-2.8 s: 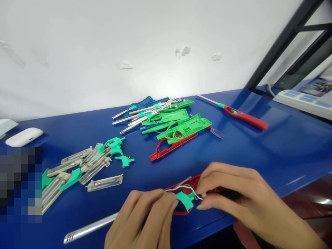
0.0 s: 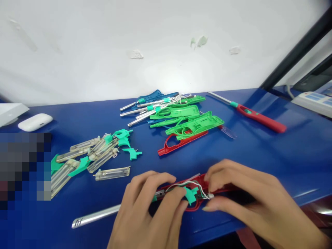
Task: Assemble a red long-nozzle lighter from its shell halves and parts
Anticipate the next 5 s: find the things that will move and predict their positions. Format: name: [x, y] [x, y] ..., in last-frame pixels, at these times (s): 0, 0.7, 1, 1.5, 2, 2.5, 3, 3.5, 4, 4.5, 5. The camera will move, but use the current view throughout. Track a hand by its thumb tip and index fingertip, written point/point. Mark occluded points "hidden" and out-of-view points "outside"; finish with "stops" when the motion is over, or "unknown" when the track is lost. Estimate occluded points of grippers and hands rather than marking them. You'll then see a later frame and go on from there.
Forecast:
silver nozzle tube with green collar and wires: [106, 213] [107, 203] [109, 198] [111, 197] [110, 196] [111, 195] [111, 194] [110, 193] [112, 191] [111, 194] [111, 195]
left hand: [167, 196]/[182, 193] [168, 189]/[174, 189] [168, 187]/[176, 184] [167, 186]/[176, 186] [166, 184]/[172, 187] [185, 173]/[177, 175] [168, 181]/[173, 184] [166, 170]/[177, 183] [166, 168]/[177, 180] [163, 172]/[177, 181] [162, 170]/[176, 179]
right hand: [200, 203]/[212, 197] [201, 201]/[211, 199] [201, 199]/[211, 199] [200, 196]/[211, 196] [200, 196]/[211, 195] [202, 197]/[208, 195] [202, 194]/[209, 194] [202, 194]/[207, 193] [201, 190]/[209, 192] [200, 189]/[209, 191] [200, 188]/[209, 188]

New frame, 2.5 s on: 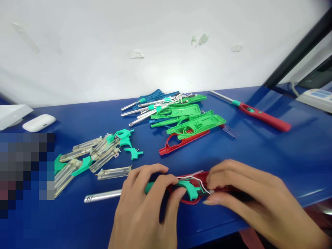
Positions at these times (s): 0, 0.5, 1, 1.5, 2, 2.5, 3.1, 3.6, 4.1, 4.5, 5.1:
silver nozzle tube with green collar and wires: [113, 194] [113, 194] [112, 193] [114, 190] [113, 193] [113, 195] [115, 196] [117, 195] stops
left hand: [186, 172]/[179, 175] [170, 181]/[175, 184] [168, 170]/[179, 183] [168, 168]/[179, 180] [164, 171]/[178, 181] [163, 170]/[178, 178] [166, 173]/[181, 176] [167, 172]/[181, 175] [165, 174]/[182, 175] [162, 176]/[182, 176] [164, 173]/[181, 182]
right hand: [204, 197]/[210, 195] [204, 194]/[211, 194] [204, 194]/[209, 193] [203, 190]/[211, 192] [202, 189]/[211, 191] [202, 188]/[211, 188] [202, 187]/[211, 187] [205, 187]/[212, 186] [208, 188]/[193, 177] [211, 188]/[188, 180] [210, 185]/[186, 180]

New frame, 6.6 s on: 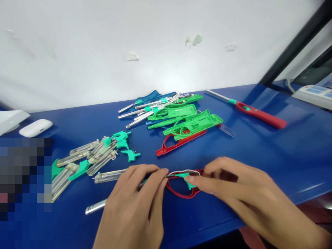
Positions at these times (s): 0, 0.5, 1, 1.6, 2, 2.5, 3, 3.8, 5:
silver nozzle tube with green collar and wires: [101, 205] [107, 192] [99, 194] [101, 192] [100, 190] [103, 186] [104, 185] [120, 184] [119, 186]
left hand: [154, 178]/[166, 172] [152, 179]/[169, 175] [148, 181]/[156, 169] [145, 185]/[162, 178] [133, 190]/[158, 178] [139, 184]/[161, 182] [153, 181]/[165, 182] [168, 178]/[182, 177] [161, 181]/[178, 179]
right hand: [207, 183]/[183, 182] [208, 182]/[184, 182] [208, 182]/[184, 182] [208, 181]/[187, 187] [206, 179]/[189, 188] [207, 179]/[186, 186] [208, 180]/[188, 187] [207, 179]/[187, 187] [206, 181]/[192, 191]

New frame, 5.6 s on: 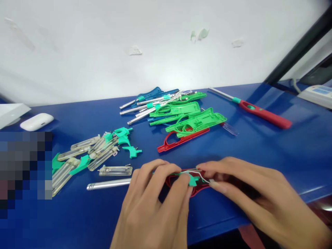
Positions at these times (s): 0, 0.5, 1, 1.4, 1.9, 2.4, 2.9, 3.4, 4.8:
silver nozzle tube with green collar and wires: [119, 183] [118, 188] [118, 187] [117, 187] [116, 189] stops
left hand: [175, 184]/[189, 178] [183, 186]/[191, 179] [174, 183]/[186, 176] [195, 182]/[193, 170] [174, 186]/[186, 182] [171, 188]/[184, 181] [172, 188]/[184, 181] [175, 188]/[187, 183] [180, 190]/[186, 183]
right hand: [211, 179]/[198, 173] [210, 179]/[203, 183] [206, 179]/[205, 191] [204, 179]/[209, 194] [199, 182]/[209, 196] [199, 185]/[206, 203] [199, 190]/[208, 206] [198, 191]/[209, 207] [195, 182]/[204, 190]

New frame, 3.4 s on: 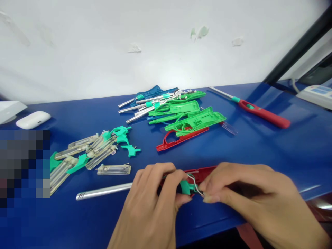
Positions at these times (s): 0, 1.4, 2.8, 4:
left hand: [173, 187]/[186, 182] [178, 189]/[185, 182] [168, 194]/[187, 180] [160, 189]/[182, 178]
right hand: [197, 191]/[208, 206] [194, 181]/[203, 189] [190, 185]/[207, 199] [197, 176]/[204, 190]

